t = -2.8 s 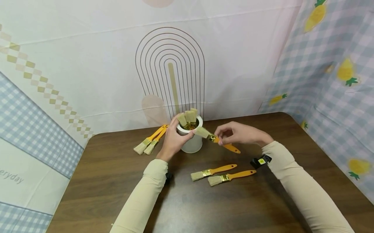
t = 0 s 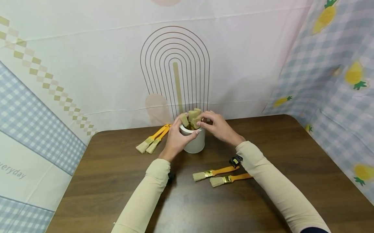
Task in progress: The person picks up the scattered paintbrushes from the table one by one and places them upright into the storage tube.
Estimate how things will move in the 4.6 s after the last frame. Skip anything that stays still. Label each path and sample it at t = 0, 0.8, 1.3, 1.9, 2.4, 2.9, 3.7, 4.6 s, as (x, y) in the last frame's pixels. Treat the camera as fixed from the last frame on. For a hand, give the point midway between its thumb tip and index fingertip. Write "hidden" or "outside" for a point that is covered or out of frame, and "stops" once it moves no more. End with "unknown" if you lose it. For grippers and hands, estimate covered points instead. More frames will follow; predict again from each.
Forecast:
orange-handled paintbrush: (216, 172) (216, 172) (216, 172) (216, 167) (218, 161) (219, 163) (222, 141) (202, 101)
right hand: (198, 123) (218, 131) (221, 161) (219, 167) (218, 157) (221, 163) (224, 144) (203, 97)

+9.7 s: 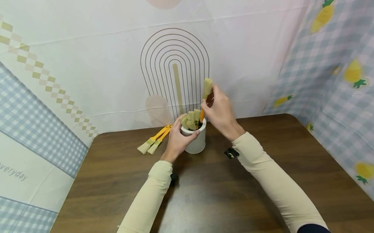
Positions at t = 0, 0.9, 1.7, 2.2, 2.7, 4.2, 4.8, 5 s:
orange-handled paintbrush: (205, 102) (201, 119) (201, 122) hidden hidden hidden hidden hidden
orange-handled paintbrush: (160, 140) (160, 140) (160, 140) (160, 140) hidden (173, 153) stops
white cylindrical storage tube: (195, 138) (195, 138) (195, 138) (194, 139) (193, 139) (210, 139) stops
left hand: (195, 123) (195, 123) (195, 123) (191, 120) (176, 117) (176, 150) (176, 152) (177, 154)
right hand: (207, 96) (203, 116) (210, 120) (195, 125) (193, 124) (212, 123) stops

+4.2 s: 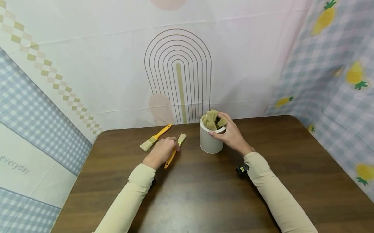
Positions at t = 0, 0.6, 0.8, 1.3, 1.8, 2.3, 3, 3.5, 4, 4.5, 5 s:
orange-handled paintbrush: (175, 151) (175, 151) (176, 152) (175, 144) (178, 112) (184, 92) (201, 117) (207, 122) hidden hidden hidden
wide orange-handled paintbrush: (155, 137) (155, 137) (155, 137) (155, 137) (155, 137) (155, 137) (155, 137) (155, 137) (155, 137) (159, 135) (163, 140)
white cylindrical storage tube: (212, 138) (212, 138) (212, 138) (212, 138) (207, 139) (200, 139) (198, 140) (201, 143) (200, 143) (198, 139) (198, 139)
left hand: (178, 148) (178, 150) (178, 152) (178, 143) (181, 112) (186, 88) (201, 112) (206, 126) (205, 120) (168, 123) (163, 140)
right hand: (213, 123) (213, 123) (214, 123) (213, 123) (208, 125) (201, 124) stops

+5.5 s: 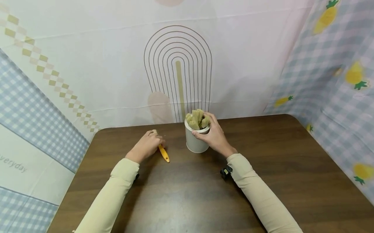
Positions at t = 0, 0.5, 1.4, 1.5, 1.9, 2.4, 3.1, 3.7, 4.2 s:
wide orange-handled paintbrush: (161, 147) (156, 146) (156, 146) (156, 146) (157, 139) (166, 111) (182, 87) (196, 103) (197, 111)
left hand: (162, 146) (154, 139) (158, 149) (158, 148) (159, 139) (167, 111) (183, 86) (192, 100) (193, 108)

